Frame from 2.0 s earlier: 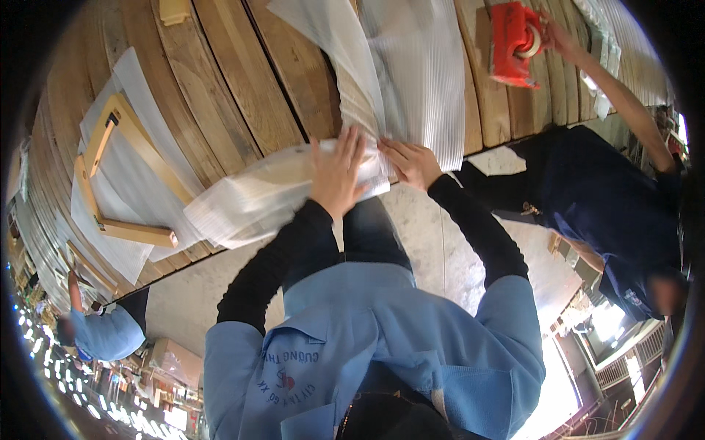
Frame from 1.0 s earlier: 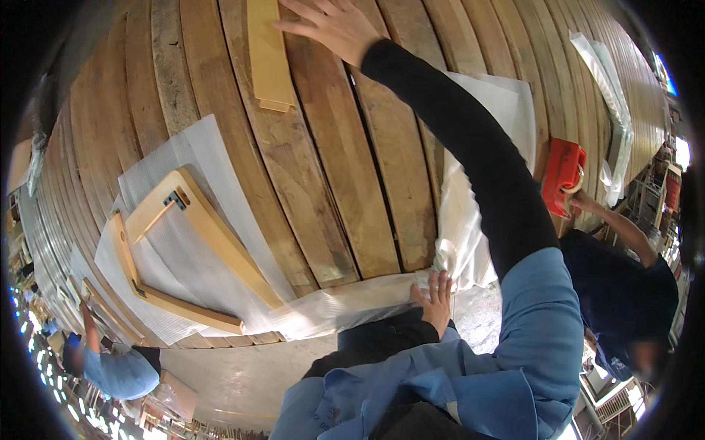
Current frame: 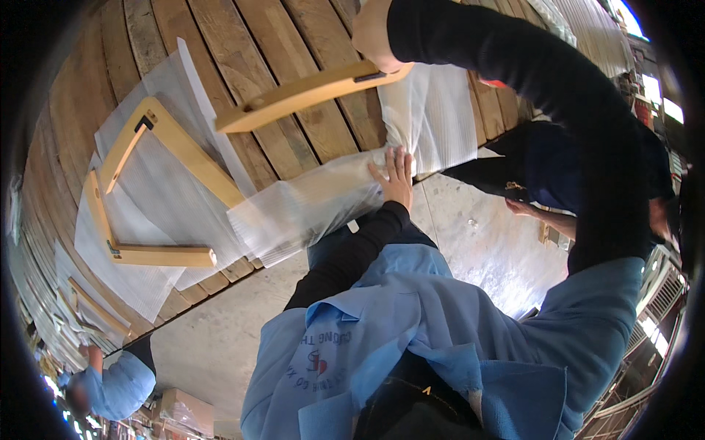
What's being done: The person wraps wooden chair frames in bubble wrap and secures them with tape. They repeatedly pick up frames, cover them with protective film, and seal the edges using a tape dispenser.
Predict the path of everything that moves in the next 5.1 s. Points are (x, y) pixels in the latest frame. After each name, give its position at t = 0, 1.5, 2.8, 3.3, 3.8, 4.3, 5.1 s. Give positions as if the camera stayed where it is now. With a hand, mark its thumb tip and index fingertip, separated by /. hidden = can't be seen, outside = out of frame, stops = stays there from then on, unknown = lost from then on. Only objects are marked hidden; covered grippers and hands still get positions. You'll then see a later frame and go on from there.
L-shaped wooden chair frame: (397, 132) hidden hidden hidden (406, 94) (390, 97) (386, 129)
L-shaped wooden chair frame: (336, 84) (400, 132) (417, 128) (416, 124) (416, 92) (404, 96) (408, 107)
white foam wrap sheet: (308, 207) (318, 210) (350, 165) (324, 168) (279, 191) (339, 295) (444, 172)
left hand: (408, 179)/(407, 155) (397, 187)/(405, 174) (306, 150)/(306, 143) (322, 211)/(312, 205) (372, 175)/(341, 164) (403, 209)/(378, 196) (412, 177)/(392, 160)
right hand: (395, 54)/(395, 51) (370, 197)/(354, 179) (424, 137)/(426, 125) (373, 174)/(362, 151) (380, 196)/(365, 145) (404, 181)/(361, 181) (399, 188)/(387, 168)

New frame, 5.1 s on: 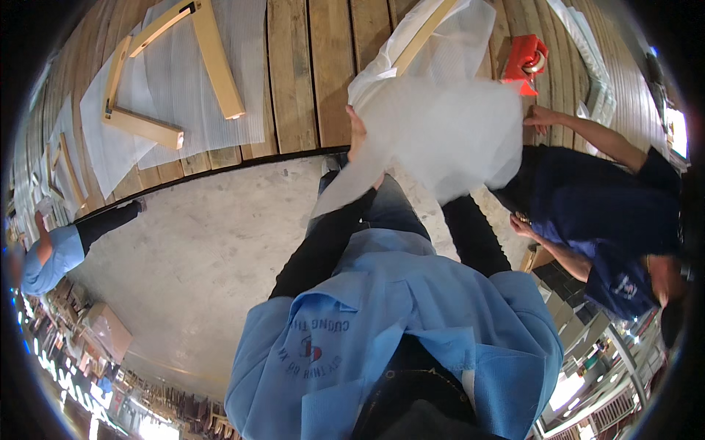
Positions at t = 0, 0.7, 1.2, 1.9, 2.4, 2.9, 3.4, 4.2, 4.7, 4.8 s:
L-shaped wooden chair frame: (380, 68) (407, 39) (420, 38) (422, 43) (487, 60) (473, 53) (359, 55) (368, 70) (396, 41) (402, 40)
L-shaped wooden chair frame: (408, 55) (418, 48) (432, 46) (434, 50) (503, 48) (488, 36) (378, 67) (388, 57) (405, 42) (412, 38)
white foam wrap sheet: (430, 132) (317, 79) (303, 119) (273, 116) outside outside (218, 23) (265, 108) (273, 47) (273, 47)
white foam wrap sheet: (457, 44) (457, 44) (457, 44) (457, 44) (457, 44) (457, 44) (395, 72) (387, 33) (390, 27) (396, 27)
left hand: (394, 126)/(379, 104) (342, 97)/(339, 64) (383, 121)/(394, 74) (396, 105)/(390, 74) (501, 59)/(498, 30) (515, 47)/(494, 21) (229, 13)/outside (326, 135)/(330, 140) (373, 22)/(373, 28) (372, 25)/(375, 32)
right hand: (376, 130)/(369, 105) (371, 121)/(386, 78) (532, 76)/(537, 82) (514, 112)/(512, 114) (494, 81)/(504, 85) (497, 55)/(523, 45) (424, 109)/(440, 127) (345, 30)/(345, 20) (341, 100)/(340, 102) (400, 21)/(413, 27)

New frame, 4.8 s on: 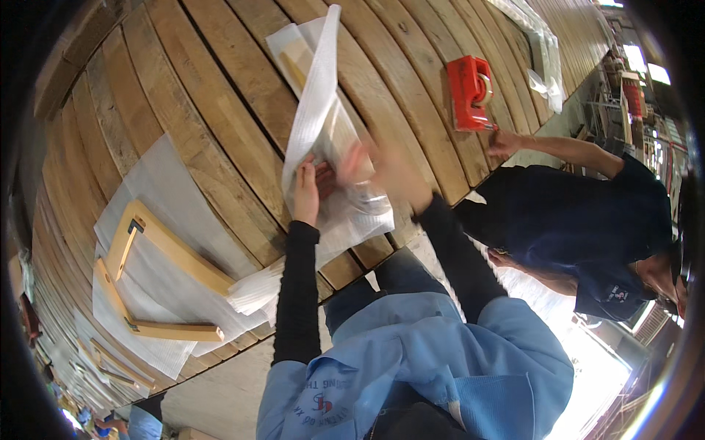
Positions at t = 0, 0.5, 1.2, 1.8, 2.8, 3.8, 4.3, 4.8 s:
L-shaped wooden chair frame: (342, 154) (327, 151) (348, 145) (303, 236) (341, 174) (352, 161) (349, 158) (338, 148)
L-shaped wooden chair frame: (349, 145) (333, 144) (349, 132) (317, 220) (340, 164) (354, 154) (352, 150) (344, 140)
white foam wrap sheet: (256, 290) (256, 290) (291, 275) (274, 310) (333, 266) (326, 256) (328, 271) (335, 277)
white foam wrap sheet: (325, 126) (291, 134) (331, 109) (230, 168) (236, 122) (234, 115) (241, 94) (260, 85)
left hand: (307, 162)/(312, 155) (340, 161)/(314, 155) (376, 180)/(342, 161) (269, 239)/(267, 201) (352, 221)/(303, 161) (340, 202)/(364, 147) (343, 196)/(366, 146) (347, 151)/(332, 100)
right hand: (340, 185)/(353, 170) (283, 64)/(289, 60) (354, 129)/(363, 137) (331, 146)/(295, 144) (356, 198)/(391, 155) (464, 137)/(466, 138) (399, 153)/(393, 176) (383, 189)/(399, 155)

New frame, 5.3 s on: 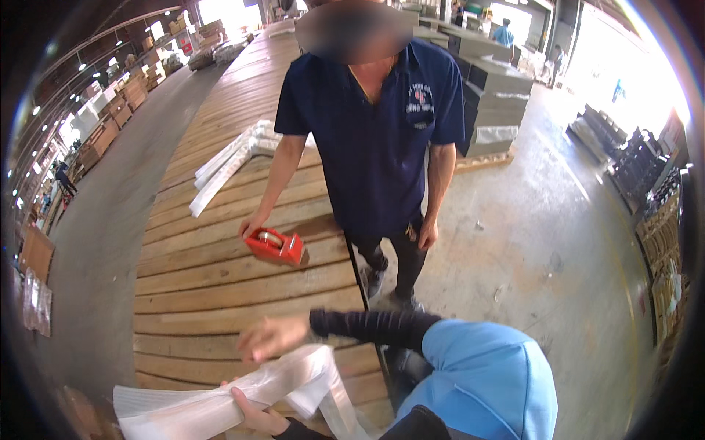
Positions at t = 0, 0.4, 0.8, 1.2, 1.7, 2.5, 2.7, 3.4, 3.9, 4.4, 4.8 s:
L-shaped wooden chair frame: (270, 387) outside (340, 430) (346, 379) (342, 379) (327, 381) (335, 375) (345, 377) (359, 385) (358, 388) (354, 382)
L-shaped wooden chair frame: (270, 379) (311, 434) (338, 417) (335, 371) (331, 374) (324, 377) (333, 370) (343, 372) (358, 380) (357, 383) (351, 377)
white foam wrap sheet: (342, 416) hidden hidden hidden hidden (261, 410) (261, 413) (264, 408) (270, 411) (273, 412) (273, 417)
white foam wrap sheet: (209, 409) outside (291, 428) (313, 398) (317, 386) (316, 384) (335, 368) (342, 367) (350, 373) (356, 377) (349, 369)
left hand: (231, 392)/(215, 389) outside outside outside/(249, 434) (269, 438)/(258, 422) (291, 395)/(261, 404) (333, 376)/(296, 360) (345, 378)/(313, 364) (361, 387)/(327, 371) stops
right hand: (259, 360)/(242, 354) (303, 401)/(296, 425) (345, 399)/(330, 409) (324, 349)/(324, 347) (291, 346)/(288, 348) (320, 372)/(309, 356) (314, 363)/(309, 351) (269, 334)/(272, 337) (281, 364)/(282, 369) (322, 375)/(343, 365) (389, 355)/(401, 339)

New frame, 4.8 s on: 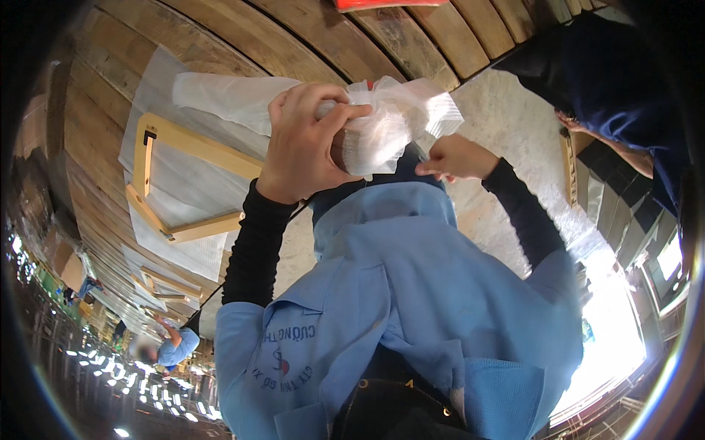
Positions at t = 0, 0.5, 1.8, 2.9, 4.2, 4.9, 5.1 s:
L-shaped wooden chair frame: (363, 143) (375, 93) outside stops
L-shaped wooden chair frame: (366, 129) (374, 76) outside stops
white foam wrap sheet: (226, 97) (213, 86) (397, 29) stops
white foam wrap sheet: (380, 126) (395, 89) (213, 33) stops
red tape dispenser: (391, 4) (391, 4) (353, 105) (255, 112) stops
L-shaped wooden chair frame: (180, 233) (180, 233) (180, 233) (180, 212) (116, 169) stops
L-shaped wooden chair frame: (165, 132) (165, 132) (165, 132) (165, 132) (128, 142) (230, 292) (278, 302)
white foam wrap sheet: (187, 251) (187, 251) (187, 251) (178, 243) (169, 225) (169, 225) (174, 220)
left hand: (366, 166)/(370, 110) (375, 118)/(373, 61) (265, 218)/(254, 218) (217, 243)/(197, 243) (110, 200)/(92, 197) (202, 295)/(206, 262) (214, 242)/(199, 227)
right hand: (419, 162)/(442, 167) (436, 84)/(446, 41) (369, 116)/(407, 90) (204, 238)/(193, 224) (137, 173)/(119, 158) (198, 303)/(202, 299) (246, 321)/(257, 313)

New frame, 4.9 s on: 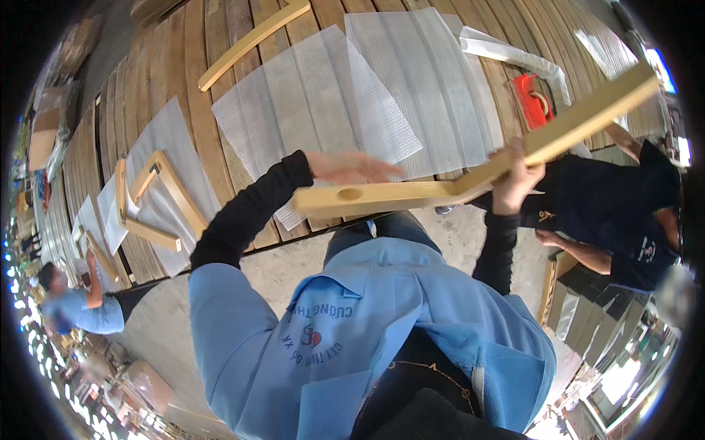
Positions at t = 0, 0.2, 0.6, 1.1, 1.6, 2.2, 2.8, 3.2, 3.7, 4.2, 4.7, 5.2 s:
L-shaped wooden chair frame: (485, 178) (508, 222) (466, 208) (383, 102) (392, 105) (398, 100) (381, 98) (363, 116) (406, 122) (377, 120) (367, 98) (362, 138)
white foam wrap sheet: (308, 115) (315, 118) (318, 150) (317, 162) (327, 161) (333, 152) (331, 169) (322, 164) (361, 192) (332, 204) (324, 199) (325, 200)
white foam wrap sheet: (424, 88) (424, 88) (424, 88) (424, 88) (424, 88) (424, 88) (438, 100) (409, 89) (407, 96) (407, 96) (398, 99) (407, 122)
left hand: (382, 184)/(398, 160) (366, 168)/(359, 141) (353, 231)/(346, 199) (348, 240)/(342, 209) (335, 83)/(328, 71) (360, 136)/(360, 119) (343, 134)/(342, 111) (327, 167)/(328, 135) (353, 179)/(355, 151) (346, 172)/(344, 146) (341, 172)/(333, 145) (333, 179)/(322, 136)
right hand: (512, 140)/(514, 141) (547, 184)/(546, 188) (476, 154)/(477, 165) (367, 64)/(389, 55) (374, 73)/(393, 54) (400, 142)/(391, 131) (409, 146)/(412, 122) (378, 114)/(389, 99) (389, 183)/(362, 196) (359, 143)/(359, 140) (350, 134)/(348, 133) (395, 174)/(377, 152)

